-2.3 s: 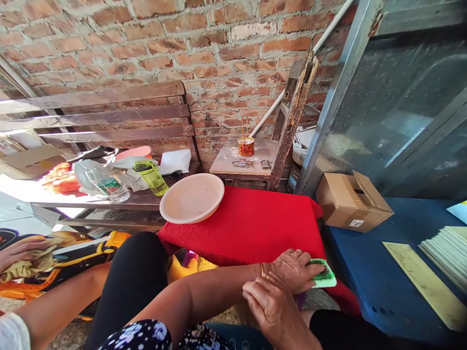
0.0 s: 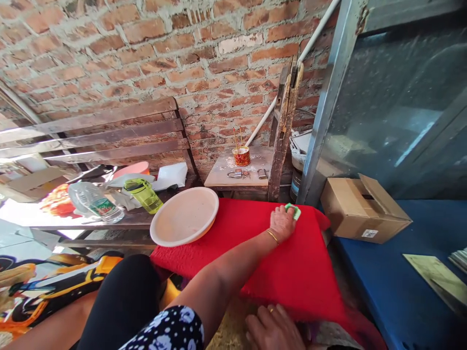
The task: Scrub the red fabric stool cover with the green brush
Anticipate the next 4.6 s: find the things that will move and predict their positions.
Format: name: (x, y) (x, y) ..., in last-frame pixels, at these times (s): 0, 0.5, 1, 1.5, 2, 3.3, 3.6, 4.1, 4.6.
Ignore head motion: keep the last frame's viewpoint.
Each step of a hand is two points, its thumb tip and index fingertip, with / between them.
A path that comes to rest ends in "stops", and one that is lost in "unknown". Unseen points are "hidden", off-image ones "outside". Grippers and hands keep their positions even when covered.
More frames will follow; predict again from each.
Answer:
green scrub brush: (292, 212) (251, 206) (301, 232) (280, 234) (277, 261) (262, 273) (217, 251) (234, 256) (266, 276)
left hand: (295, 221)/(292, 211) (252, 213)/(251, 203) (302, 244)/(301, 230) (282, 246)/(283, 232) (274, 274)/(277, 256) (256, 284)/(257, 265) (216, 261)/(219, 247) (231, 268)/(234, 253) (262, 289)/(263, 270)

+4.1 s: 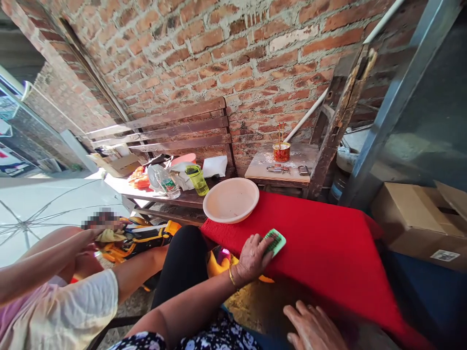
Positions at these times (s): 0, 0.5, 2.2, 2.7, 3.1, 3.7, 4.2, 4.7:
green scrub brush: (273, 243) (305, 268) (346, 271) (277, 220) (303, 238) (295, 249) (297, 254) (343, 261)
left hand: (270, 253)/(273, 240) (300, 278)/(303, 262) (349, 289)/(350, 270) (275, 225)/(276, 216) (297, 244)/(299, 232) (257, 245)/(261, 234) (254, 244)/(256, 235) (254, 243)/(256, 235)

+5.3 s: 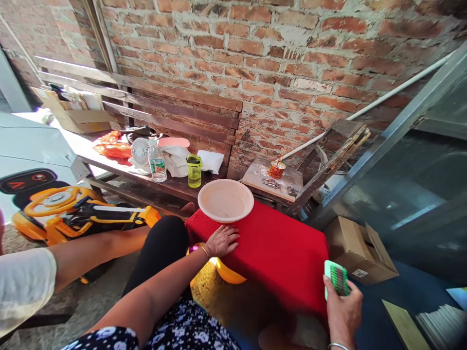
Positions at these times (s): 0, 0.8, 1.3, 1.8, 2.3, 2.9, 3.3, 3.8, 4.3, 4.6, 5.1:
green scrub brush: (337, 280) (317, 272) (313, 266) (265, 241) (275, 220) (305, 227) (317, 243) (335, 260) (254, 223) (321, 256) (258, 240)
left hand: (236, 244)/(240, 237) (236, 243)/(240, 237) (237, 244)/(240, 239) (240, 248)/(242, 244) (239, 251)/(243, 247) (236, 247)/(241, 243) (237, 246)/(241, 243) (239, 245)/(242, 242) (240, 242)/(242, 239) stops
right hand: (325, 272)/(341, 279) (314, 273)/(324, 270) (307, 263)/(317, 262) (261, 242)/(269, 238) (270, 218)/(280, 218) (302, 226)/(312, 226) (313, 240)/(325, 243) (332, 253)/(346, 262) (252, 224)/(257, 219) (318, 253)/(330, 258) (258, 241)/(262, 236)

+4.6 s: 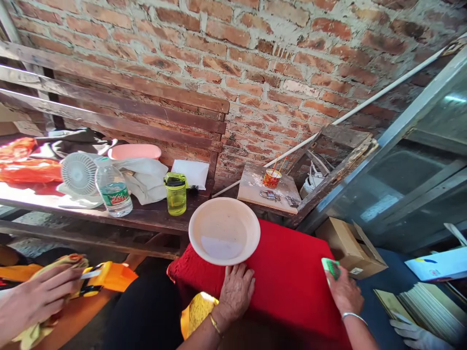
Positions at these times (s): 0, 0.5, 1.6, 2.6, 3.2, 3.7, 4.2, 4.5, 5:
green scrub brush: (331, 269) (268, 269) (375, 332) (366, 318) (364, 315) (302, 295) (317, 301) (281, 294) (252, 287)
left hand: (250, 278)/(253, 274) (246, 275)/(251, 272) (243, 276)/(249, 274) (238, 273)/(243, 271) (237, 273)/(243, 270) (237, 274)/(243, 270) (232, 281)/(241, 279) (225, 274)/(238, 270) (208, 257)/(218, 253)
right hand: (330, 267)/(339, 268) (270, 272)/(271, 261) (374, 324)/(381, 328) (368, 318)/(374, 319) (364, 319)/(372, 317) (304, 303)/(306, 291) (318, 303)/(321, 291) (282, 297)/(283, 278) (251, 287)/(254, 271)

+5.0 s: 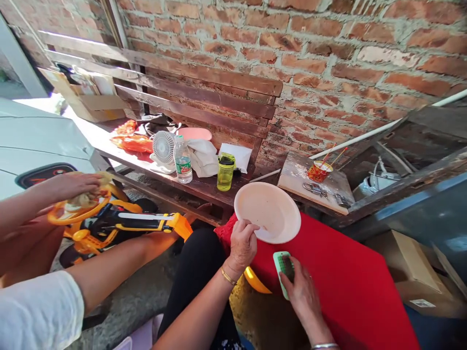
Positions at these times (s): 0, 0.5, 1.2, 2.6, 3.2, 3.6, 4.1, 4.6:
green scrub brush: (285, 270) (270, 260) (285, 263) (353, 297) (353, 280) (402, 303) (339, 263) (375, 279)
left hand: (250, 231)/(259, 230) (254, 234)/(262, 235) (271, 255)/(280, 261) (265, 251)/(270, 254) (264, 250)/(267, 253) stops
right hand: (284, 270)/(288, 257) (273, 261)/(276, 247) (285, 265)/(290, 250) (353, 303)/(359, 290) (354, 290)/(360, 272) (400, 306)/(415, 301) (340, 272)/(342, 258) (374, 285)/(386, 277)

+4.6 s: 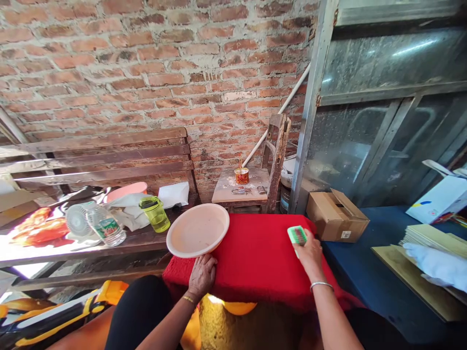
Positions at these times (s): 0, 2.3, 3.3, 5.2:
green scrub brush: (298, 236) (293, 241) (261, 234) (314, 227)
right hand: (297, 242)/(304, 230) (291, 242)/(300, 236) (259, 237)/(263, 229) (312, 225)/(316, 228)

